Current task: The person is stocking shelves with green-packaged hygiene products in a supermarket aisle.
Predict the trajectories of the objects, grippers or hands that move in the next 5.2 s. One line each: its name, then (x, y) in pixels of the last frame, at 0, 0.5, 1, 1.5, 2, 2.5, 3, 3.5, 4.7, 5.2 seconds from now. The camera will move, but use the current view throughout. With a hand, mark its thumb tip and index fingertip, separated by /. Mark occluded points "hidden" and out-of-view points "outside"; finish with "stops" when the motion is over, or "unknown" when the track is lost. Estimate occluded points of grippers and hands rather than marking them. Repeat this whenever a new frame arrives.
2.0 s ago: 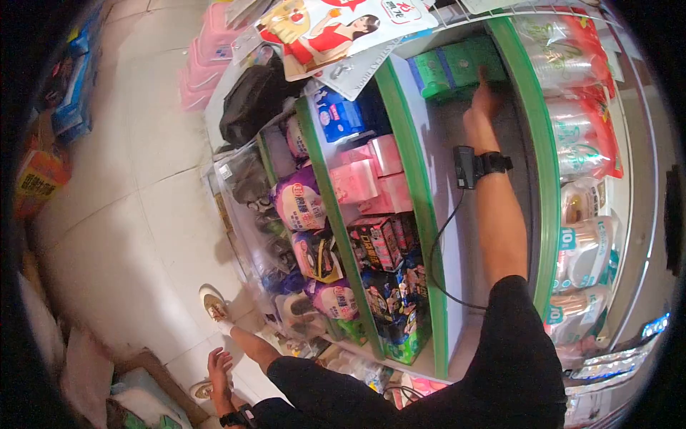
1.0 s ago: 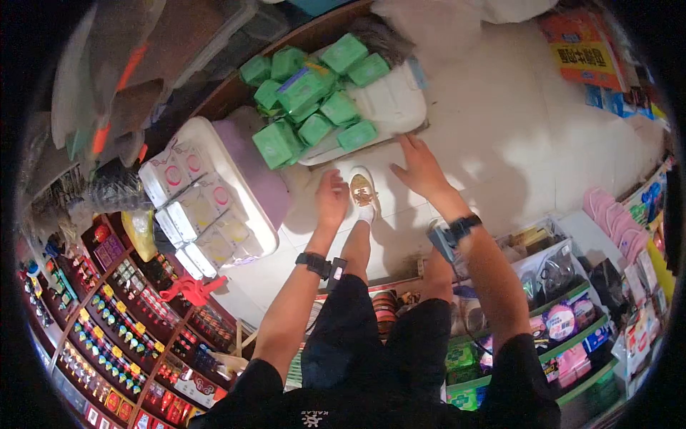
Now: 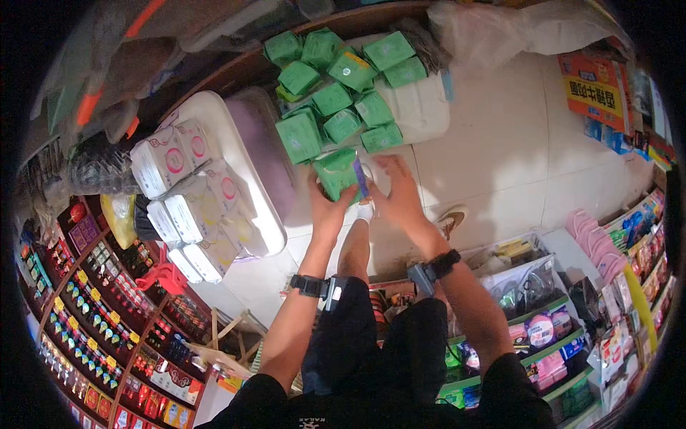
green pack with purple stripe: (339, 174) (317, 206) (296, 198) (333, 170) (385, 178) (354, 196) (336, 177) (371, 146) (558, 349) (561, 397)
green sanitary pad pack: (300, 136) (295, 134) (331, 143) (391, 162) (449, 167) (406, 111) stops
green sanitary pad pack: (389, 50) (389, 50) (389, 50) (389, 50) (389, 50) (389, 50) (386, 53) (449, 122) (546, 353) (565, 409)
left hand: (355, 183)/(324, 164) (325, 217)/(302, 201) (301, 204)/(280, 194) (344, 183)/(323, 159) (419, 197)/(396, 168) (368, 204)/(350, 182) (344, 182)/(324, 161) (396, 160)/(370, 134) (580, 368)/(586, 367) (581, 393)/(590, 389)
right hand: (371, 183)/(378, 154) (288, 156)/(300, 98) (327, 157)/(348, 127) (415, 168)/(408, 153) (458, 178)/(468, 164) (408, 122)/(427, 105) (409, 56)/(395, 28) (467, 123)/(475, 110) (565, 360)/(569, 356) (568, 408)/(565, 408)

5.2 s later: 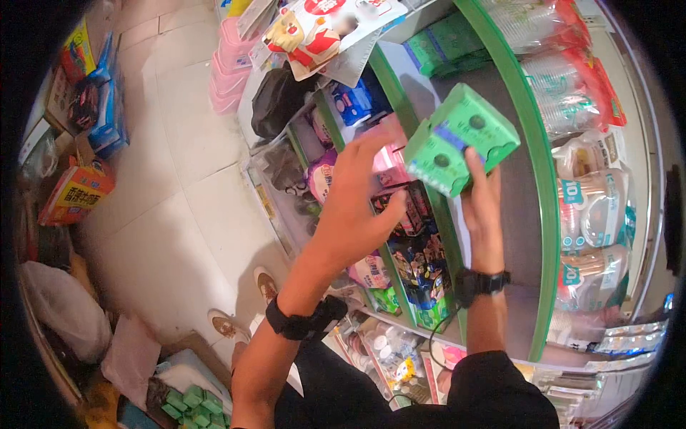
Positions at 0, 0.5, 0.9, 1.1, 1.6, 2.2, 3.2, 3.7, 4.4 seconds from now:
green pack with purple stripe: (437, 159) (422, 76) (407, 60) (405, 47) (408, 48) hidden hidden hidden (399, 56)
green sanitary pad pack: (477, 123) (456, 65) (437, 42) (434, 35) (437, 32) hidden hidden hidden (431, 38)
green sanitary pad pack: (171, 394) (171, 394) (171, 394) (171, 394) (171, 394) (171, 394) (175, 397) (169, 381) (475, 100)
left hand: (395, 191)/(391, 137) (324, 237)/(328, 214) (314, 242)/(316, 225) (316, 243)/(318, 228) (297, 258)/(300, 243) (251, 355)/(248, 351) (261, 404)/(260, 401) (248, 407)/(244, 404) (250, 341)/(250, 335)
right hand: (466, 149)/(472, 135) (443, 66)/(448, 68) (417, 63)/(428, 66) (410, 50)/(420, 61) (430, 48)/(437, 53) (261, 296)/(255, 290) (173, 398)/(168, 405) (178, 390)/(161, 387) (503, 123)/(488, 110)

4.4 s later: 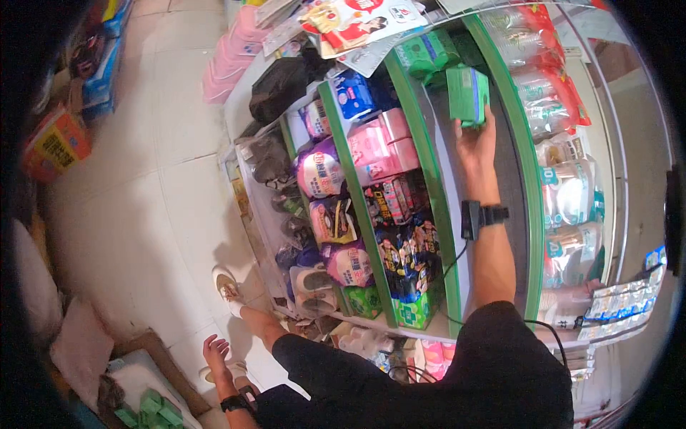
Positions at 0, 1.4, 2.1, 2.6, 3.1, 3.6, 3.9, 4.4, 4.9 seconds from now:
green sanitary pad pack: (140, 403) (140, 403) (140, 403) (141, 407) (137, 399) (157, 345) (166, 303) (260, 198) (455, 106)
green sanitary pad pack: (467, 94) (409, 57) hidden hidden hidden hidden hidden hidden hidden
green pack with purple stripe: (161, 413) (161, 413) (161, 413) (161, 413) (160, 412) (151, 389) (148, 344) (236, 220) (423, 83)
left hand: (213, 341)/(212, 334) (207, 333)/(207, 327) (192, 370)/(184, 368) (172, 418)/(160, 426) (167, 417)/(159, 425) (149, 399)/(147, 392) (152, 352)/(135, 341) (243, 231)/(237, 193) (416, 78)/(419, 59)
right hand: (487, 111)/(475, 104) (407, 75)/(425, 71) (218, 277)/(202, 268) (144, 410)/(125, 408) (142, 409)/(125, 395) (148, 351)/(146, 336) (164, 305)/(158, 287) (279, 208)/(276, 167) (450, 110)/(459, 109)

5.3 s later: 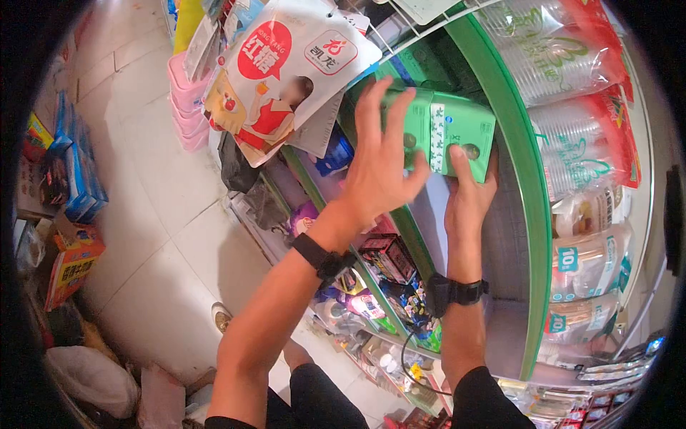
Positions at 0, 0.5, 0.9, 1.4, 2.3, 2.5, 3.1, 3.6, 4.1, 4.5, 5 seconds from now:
green sanitary pad pack: (463, 134) (480, 141) (472, 115) (467, 97) (449, 64) hidden hidden hidden hidden hidden hidden
green pack with purple stripe: (409, 129) (427, 97) (412, 75) (409, 75) (409, 82) hidden hidden hidden hidden hidden hidden
green sanitary pad pack: outside outside outside outside outside outside outside outside outside (224, 428) (226, 427)
left hand: (417, 139)/(411, 90) (435, 130)/(415, 61) (414, 109)/(421, 71) (406, 116)/(428, 78) (305, 268)/(307, 248) (246, 363)/(242, 355) (272, 415)/(266, 415) outside outside outside outside
right hand: (454, 144)/(481, 126) (492, 153)/(493, 137) (504, 127)/(491, 113) (494, 131)/(491, 114) (432, 160)/(442, 151) (284, 301)/(281, 291) (255, 389)/(249, 385) outside outside outside outside

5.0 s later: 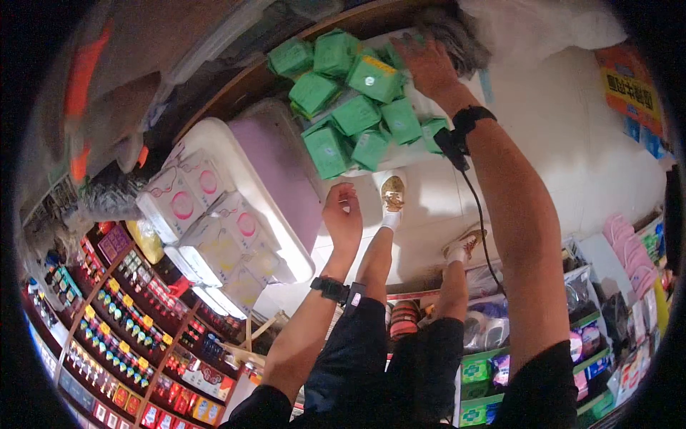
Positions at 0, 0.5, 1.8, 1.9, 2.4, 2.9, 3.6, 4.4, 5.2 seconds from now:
green sanitary pad pack: (402, 48) (443, 87) outside (565, 428) (576, 411) hidden hidden hidden hidden
white and lime-green pack: hidden hidden hidden hidden hidden hidden (302, 108) (312, 102) (367, 144)
green sanitary pad pack: (313, 91) (313, 91) (313, 91) (313, 91) (313, 91) (313, 91) (313, 91) (345, 107) hidden
left hand: (352, 193)/(352, 185) (370, 205)/(372, 198) (492, 287)/(493, 284) (495, 284)/(497, 281) (485, 285)/(485, 282) (489, 291)/(489, 286) (293, 114)/(273, 98) (313, 114)/(303, 97) (364, 169)/(333, 143)
right hand: (417, 60)/(390, 30) (446, 105)/(471, 74) outside outside (578, 411)/(570, 419) (595, 410)/(600, 413) (375, 171)/(364, 140) (350, 121)/(354, 76) (423, 174)/(440, 141)

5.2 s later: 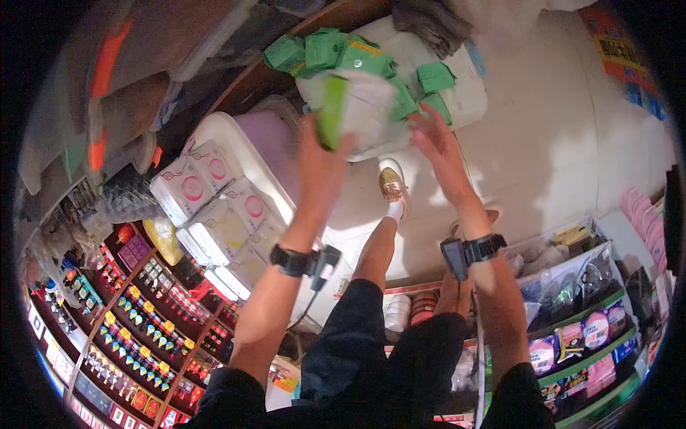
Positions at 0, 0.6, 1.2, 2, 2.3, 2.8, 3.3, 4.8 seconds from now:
white and lime-green pack: (354, 110) (485, 201) (590, 268) hidden (599, 416) (602, 416) (602, 416) hidden
green sanitary pad pack: (322, 129) (318, 123) (539, 248) hidden hidden hidden hidden hidden
left hand: (354, 134)/(324, 116) (335, 123)/(310, 115) (529, 253)/(557, 220) unknown
right hand: (412, 134)/(427, 104) (494, 201)/(495, 190) (574, 273)/(582, 260) (592, 425)/(588, 427) (596, 411)/(590, 421) (593, 418)/(591, 419) (592, 417)/(593, 417) (607, 408)/(608, 405)

